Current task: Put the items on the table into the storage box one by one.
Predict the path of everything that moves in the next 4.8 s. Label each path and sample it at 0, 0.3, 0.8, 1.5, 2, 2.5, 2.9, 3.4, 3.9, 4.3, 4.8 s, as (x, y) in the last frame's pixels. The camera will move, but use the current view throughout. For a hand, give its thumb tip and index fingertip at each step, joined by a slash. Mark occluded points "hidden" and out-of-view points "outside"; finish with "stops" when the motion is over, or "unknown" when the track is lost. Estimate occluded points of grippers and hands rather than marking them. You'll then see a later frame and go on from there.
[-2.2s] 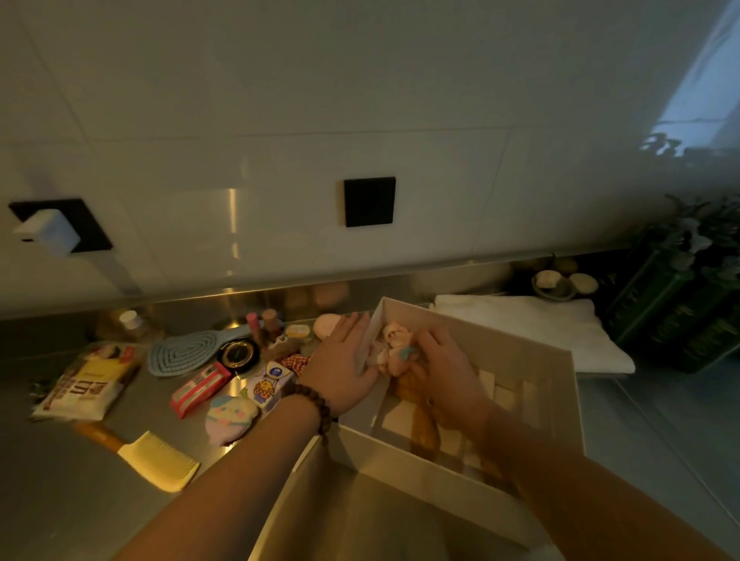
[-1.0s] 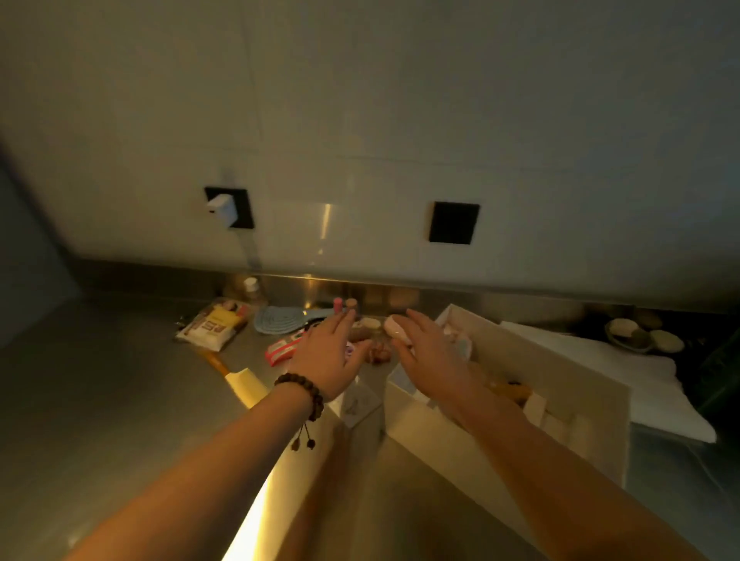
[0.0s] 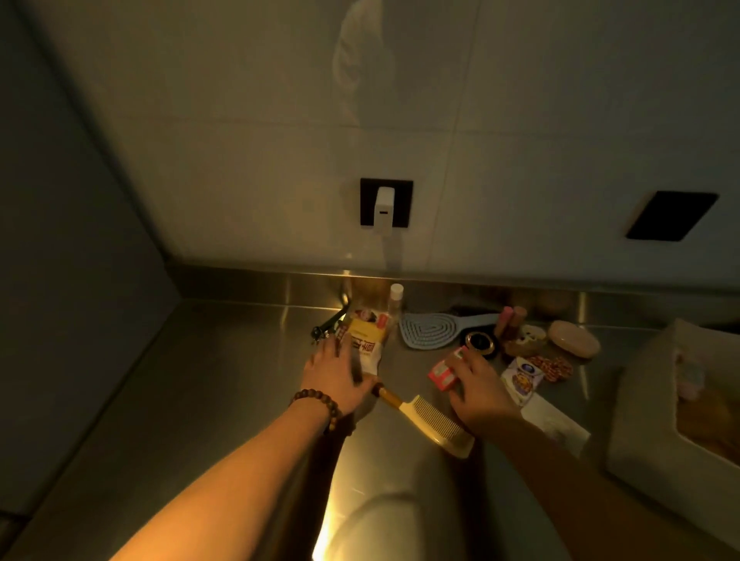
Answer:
yellow and white snack bag: (364, 337) (367, 331) (366, 345) (416, 386) (418, 381) (421, 383) (522, 333) outside outside outside outside
red snack packet: (446, 371) (443, 371) (442, 380) (521, 350) (517, 374) (506, 378) (638, 346) outside outside outside outside
left hand: (379, 374)/(351, 329) (394, 358)/(361, 316) (383, 374)/(363, 331) (425, 419)/(418, 358) (437, 399)/(414, 351) (432, 397)/(419, 352) (522, 360)/(519, 307) outside outside (736, 482)/outside outside
right hand: (447, 383)/(450, 350) (449, 369)/(435, 333) (448, 384)/(438, 359) (513, 361)/(523, 350) (509, 387)/(519, 362) (491, 387)/(509, 357) (611, 356)/(638, 319) outside outside outside outside

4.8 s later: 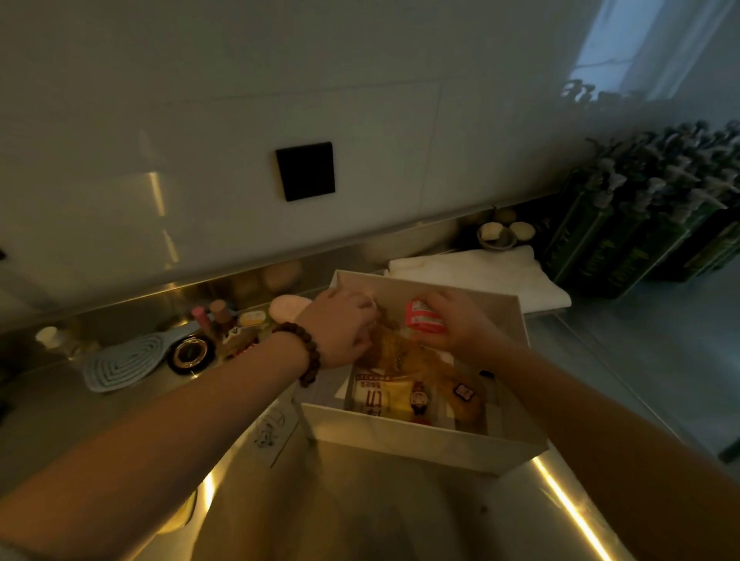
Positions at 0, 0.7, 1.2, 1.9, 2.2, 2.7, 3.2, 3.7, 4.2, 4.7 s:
red snack packet: (425, 318) (401, 334) (365, 358) (362, 388) (362, 382) stops
yellow comb with wooden handle: (176, 517) (176, 517) (176, 517) (176, 517) (176, 517) (176, 517) (176, 517) (157, 495) (178, 355) (429, 316)
round pastel plush toy: (177, 443) (177, 443) (177, 443) (177, 443) (177, 443) (177, 443) (177, 443) (177, 443) (250, 313) (500, 283)
left hand: (373, 332)/(383, 312) (363, 332)/(360, 295) (349, 341)/(339, 292) (341, 332)/(327, 287) (340, 326)/(326, 287) (236, 353)/(210, 321) (106, 509)/(77, 465) (86, 509)/(99, 497) (115, 390)/(124, 379) (386, 332)/(391, 328)
right hand: (406, 334)/(414, 296) (392, 346)/(394, 306) (363, 365)/(359, 337) (371, 378)/(357, 376) (369, 373)/(348, 359) (296, 338)/(294, 306) (171, 440)/(161, 398) (163, 468)/(153, 432) (230, 334)/(227, 290) (488, 302)/(491, 263)

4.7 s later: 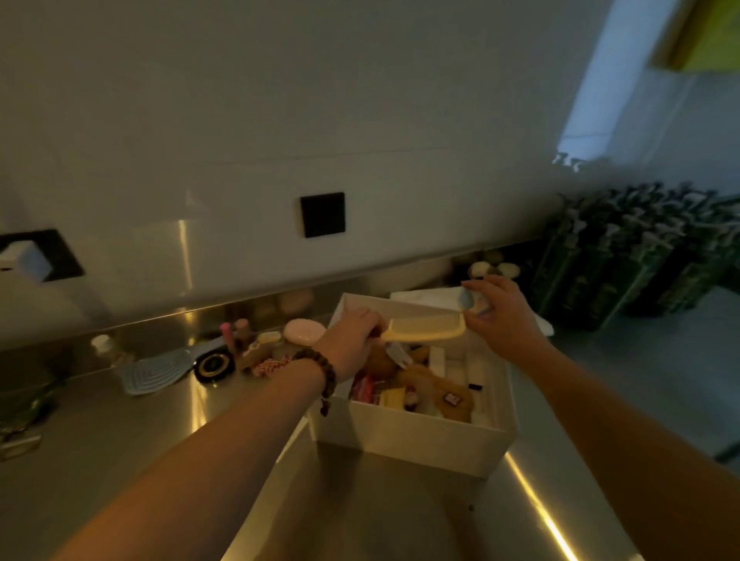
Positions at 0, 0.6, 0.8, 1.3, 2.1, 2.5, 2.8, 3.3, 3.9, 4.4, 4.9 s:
yellow comb with wooden handle: (416, 329) (411, 407) stops
round pastel plush toy: (474, 300) (462, 330) (445, 338) (428, 357) stops
small clear bottle with white cap: (112, 354) (112, 354) (112, 354) (112, 354) (112, 354) (112, 354) (112, 354) (107, 354) (110, 328) (251, 299) (363, 320)
pink lip gloss tube: (229, 338) (229, 338) (229, 338) (229, 338) (229, 338) (229, 338) (229, 338) (225, 332) (215, 323) (303, 296) (436, 326)
brownish pink cosmetic tube: (244, 332) (244, 332) (244, 332) (244, 332) (244, 332) (244, 332) (244, 332) hidden hidden (315, 320) (441, 352)
left hand: (380, 337)/(383, 334) (382, 401)/(384, 394) (387, 402)/(386, 398) (359, 355)/(359, 313) (294, 342)/(279, 314) (143, 378)/(128, 358) (110, 389)/(84, 371) (127, 358)/(106, 353) (130, 331)/(116, 325) (262, 309)/(251, 301) (371, 325)/(371, 301)
right hand: (463, 314)/(464, 282) (451, 341)/(450, 309) (435, 349)/(435, 317) (418, 370)/(420, 343) (320, 323)/(321, 297) (214, 355)/(219, 325) (199, 349)/(223, 315) (218, 339)/(228, 332) (216, 326)/(213, 327) (299, 306)/(302, 298) (425, 331)/(425, 323)

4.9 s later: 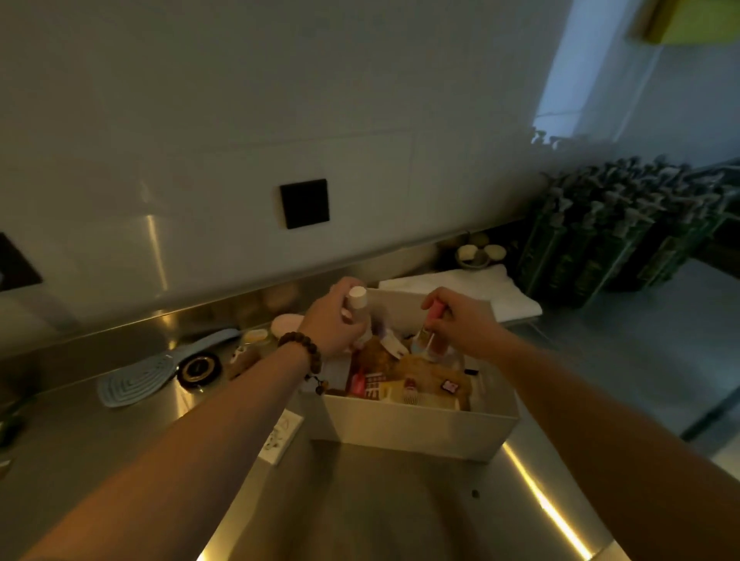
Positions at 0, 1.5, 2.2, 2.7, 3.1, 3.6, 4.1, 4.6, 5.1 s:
small clear bottle with white cap: (358, 312) hidden hidden hidden hidden (329, 350) stops
pink lip gloss tube: (435, 315) (354, 325) (350, 372) stops
brownish pink cosmetic tube: (439, 340) hidden hidden (340, 327) (340, 329) (344, 343) (346, 344) hidden hidden
left hand: (366, 317)/(366, 292) (360, 322)/(351, 312) (338, 343)/(339, 333) (360, 342)/(340, 322) (344, 338)/(336, 319) (338, 372)/(311, 330) (339, 374)/(310, 331) (245, 381)/(214, 346) (62, 446)/(11, 420)
right hand: (423, 320)/(423, 312) (346, 339)/(350, 317) (345, 348)/(353, 343) (330, 305)/(341, 310) (343, 322)/(342, 310) (338, 342)/(337, 330) (343, 354)/(341, 335) (263, 332)/(259, 312) (154, 399)/(159, 379)

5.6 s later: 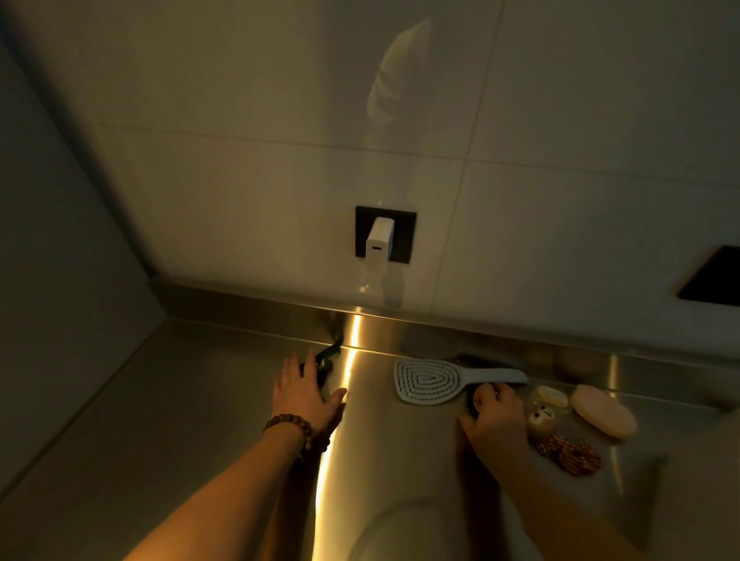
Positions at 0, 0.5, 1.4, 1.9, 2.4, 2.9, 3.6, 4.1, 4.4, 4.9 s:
dark green keychain with tag: (323, 365) (341, 390) outside outside outside outside stops
round black compact with gold ring: (480, 399) (475, 407) outside outside outside outside outside stops
red checked scrunchie with bear: (560, 443) (560, 443) (560, 443) (560, 443) (560, 443) (560, 443) (560, 443) (560, 443) (537, 427) (523, 435)
left hand: (344, 385)/(311, 348) (336, 398)/(341, 382) outside outside outside outside outside (510, 420)/(482, 363) (488, 421)/(472, 368) (469, 410)/(467, 366)
right hand: (464, 420)/(480, 407) (459, 426)/(478, 411) outside outside outside outside outside (574, 416)/(580, 386) (522, 433)/(547, 391) (521, 440)/(528, 409)

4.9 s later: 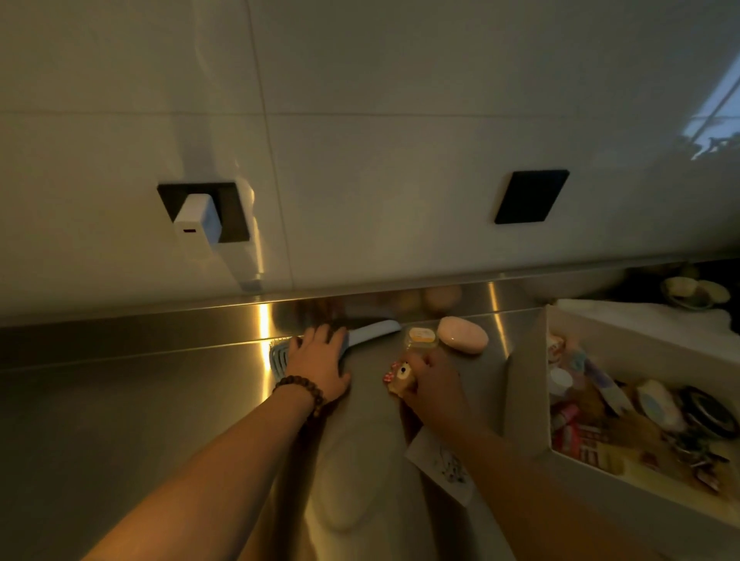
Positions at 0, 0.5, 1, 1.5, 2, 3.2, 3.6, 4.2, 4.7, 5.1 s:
light blue hairbrush: (314, 349) (334, 389) (547, 337) (717, 437) (628, 451) stops
red checked scrunchie with bear: (402, 377) (397, 368) (665, 313) outside (723, 382) (651, 404) (651, 404) (651, 404) hidden hidden
pink oval case: (462, 334) (462, 334) (462, 334) (462, 334) (462, 334) (455, 330) (452, 332) (433, 366) (603, 316) (657, 399)
small clear case with yellow contents: (421, 337) (421, 337) (421, 337) (421, 337) (421, 337) (421, 337) (421, 339) (400, 370) (541, 316) (639, 362)
left hand: (352, 370)/(344, 329) (349, 394)/(338, 378) (579, 337)/(553, 320) (739, 456)/(725, 438) (699, 457)/(672, 426) (420, 365)/(413, 318) (414, 360)/(412, 323) (400, 382)/(390, 361) (548, 339)/(529, 303) (642, 384)/(635, 342)
right hand: (399, 382)/(402, 352) (386, 386)/(388, 354) (663, 332)/(685, 284) outside (732, 391)/outside (452, 337)/(467, 310) (443, 343)/(456, 318) (422, 379)/(443, 350) (589, 331)/(618, 294) (655, 430)/(653, 377)

